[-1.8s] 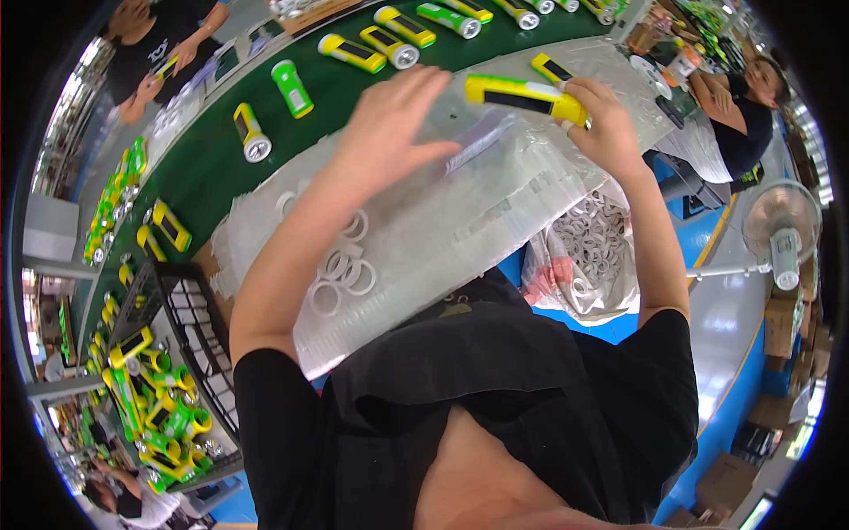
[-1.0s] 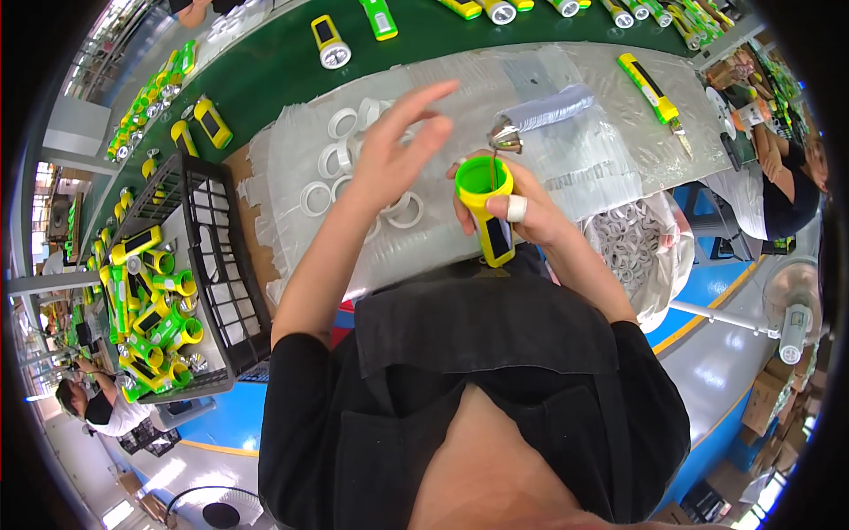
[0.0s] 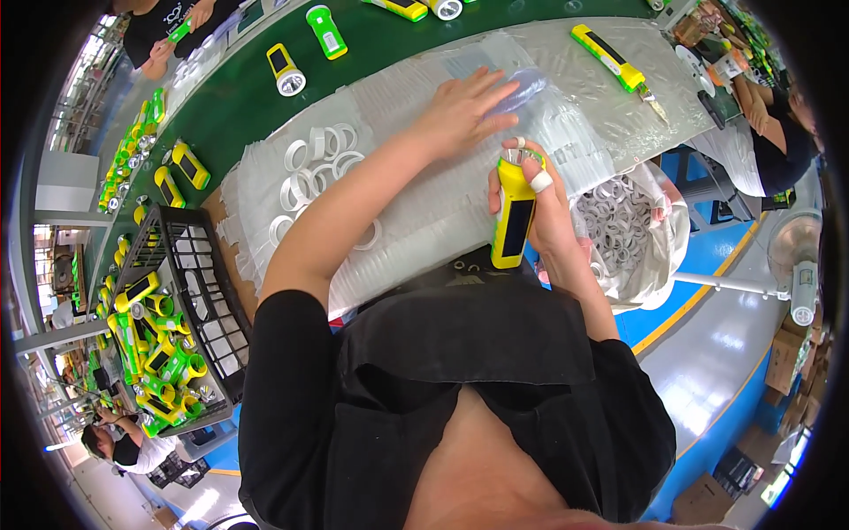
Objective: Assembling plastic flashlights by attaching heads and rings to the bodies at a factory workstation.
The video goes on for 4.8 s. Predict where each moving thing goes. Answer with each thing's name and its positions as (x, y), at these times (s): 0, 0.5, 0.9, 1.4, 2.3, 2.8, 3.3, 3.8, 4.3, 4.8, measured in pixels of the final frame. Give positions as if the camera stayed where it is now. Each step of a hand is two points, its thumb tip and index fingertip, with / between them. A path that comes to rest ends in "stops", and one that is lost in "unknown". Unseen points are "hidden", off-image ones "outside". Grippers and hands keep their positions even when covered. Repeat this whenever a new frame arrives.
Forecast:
yellow and green flashlight with black panel: (513, 209) (518, 210) (489, 213) (437, 236) (414, 246) (412, 252) (400, 245) (381, 171) (382, 172) (385, 177)
white plastic ring: hidden hidden hidden hidden (357, 173) (357, 173) (357, 173) (349, 142) (374, 129) (414, 120)
left hand: (509, 118)/(512, 81) (431, 154)/(430, 114) (459, 160)/(466, 121) (429, 200)/(450, 167) (399, 203)/(432, 168) (400, 206)/(431, 177) (395, 200)/(421, 175) (364, 162)/(346, 154) (389, 166)/(379, 136) (438, 149)/(412, 120)
right hand: (531, 154)/(502, 141) (526, 159)/(500, 146) (490, 167)/(471, 153) (436, 188)/(419, 172) (426, 204)/(406, 196) (416, 207)/(398, 206) (410, 193)/(393, 183) (391, 137)/(385, 110) (395, 141)/(388, 90) (453, 134)/(409, 87)

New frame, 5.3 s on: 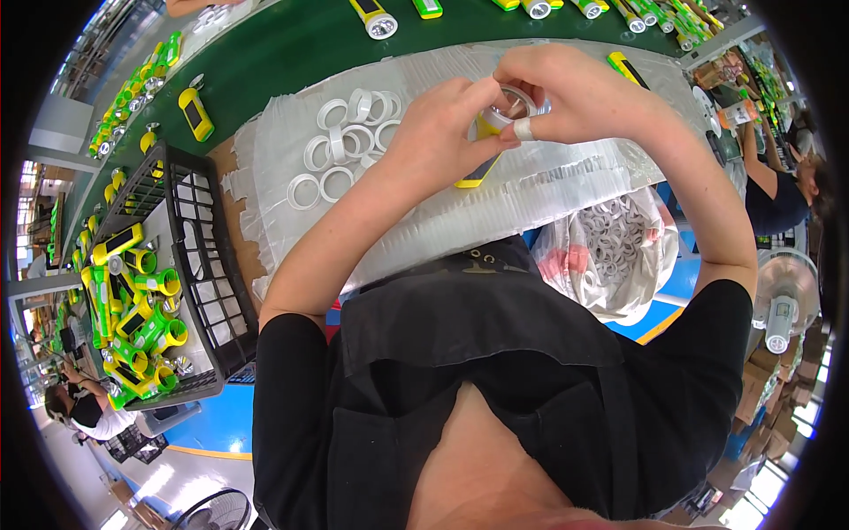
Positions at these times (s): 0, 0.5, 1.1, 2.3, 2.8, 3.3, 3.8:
yellow and green flashlight with black panel: (486, 146) (488, 154) (482, 152) (352, 4) (371, 17) stops
yellow and green flashlight with black panel: (630, 74) (630, 74) (630, 74) (630, 78) (489, 86) (478, 211) (488, 220)
white plastic ring: (512, 106) (517, 105) (506, 98) hidden (370, 30) stops
left hand: (514, 141)/(502, 106) (521, 140)/(514, 103) (512, 130)/(495, 95) (387, 22)/(379, 5) (477, 138)/(460, 72) (451, 103)/(470, 92) (485, 174)/(495, 156)
right hand: (518, 129)/(517, 96) (509, 115)/(534, 87) (492, 111)/(506, 76) (636, 100)/(648, 82) (528, 120)/(541, 96) (488, 179)/(443, 159) (475, 172)/(447, 155)

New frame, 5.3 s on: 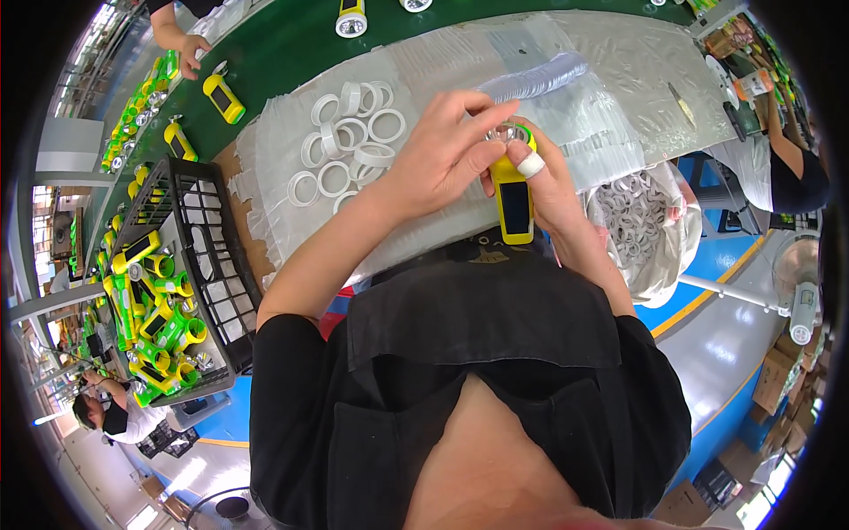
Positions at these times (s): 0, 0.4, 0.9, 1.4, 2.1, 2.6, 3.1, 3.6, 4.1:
yellow and green flashlight with black panel: (513, 189) (483, 201) (428, 131) (426, 134) (443, 130) (456, 130) (460, 115) (348, 20) (313, 7)
white plastic ring: hidden hidden hidden (393, 83) (446, 85) (463, 72) (487, 69) (361, 1) (330, 11)
left hand: (493, 145)/(512, 108) (454, 154)/(483, 129) (340, 94)/(318, 70) (393, 114)/(385, 92) (455, 128)/(445, 85) (475, 118)/(457, 82) (480, 149)/(445, 31) (323, 74)/(298, 35) (195, 347)/(168, 294)
right hand: (512, 134)/(487, 123) (464, 152)/(442, 144) (400, 100)/(389, 81) (401, 103)/(388, 80) (463, 101)/(439, 63) (465, 91)/(486, 57) (469, 97)/(483, 50) outside (195, 113)/(185, 95)

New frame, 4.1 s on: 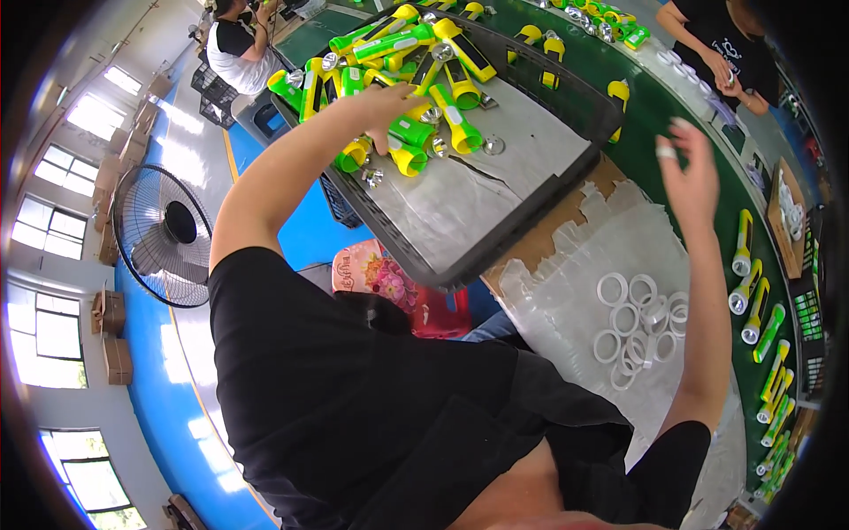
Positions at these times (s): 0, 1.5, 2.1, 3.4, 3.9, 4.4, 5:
bunch of yellow and green flashlights: hidden (432, 173) (432, 173) (455, 179) (456, 172) (467, 114) (654, 199)
left hand: (373, 144)/(425, 97) (404, 119)/(432, 101) (365, 126)/(398, 117) (454, 175)/(431, 181) (439, 158)/(438, 166) (448, 106)/(445, 87) (639, 181)/(697, 182)
right hand: (663, 144)/(677, 127) (501, 98)/(500, 110) (465, 89)/(482, 76) (454, 159)/(451, 156) (442, 147)/(436, 156) (455, 107)/(457, 95) (654, 240)/(679, 215)

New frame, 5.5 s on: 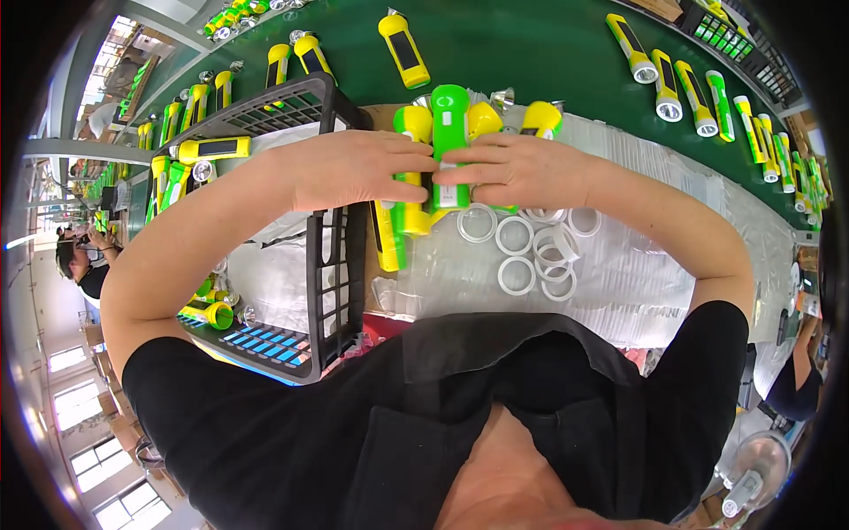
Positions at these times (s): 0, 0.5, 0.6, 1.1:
bunch of yellow and green flashlights: (444, 159) (420, 162) stops
green and yellow flashlight: (536, 132) (602, 139) (615, 182) (654, 321)
left hand: (383, 192)/(419, 191) (555, 159)/(540, 159) (619, 166)/(599, 167) (630, 308)/(634, 269)
right hand: (498, 194)/(485, 190) (609, 174)/(656, 167) (616, 219)/(669, 221) (660, 309)/(660, 270)

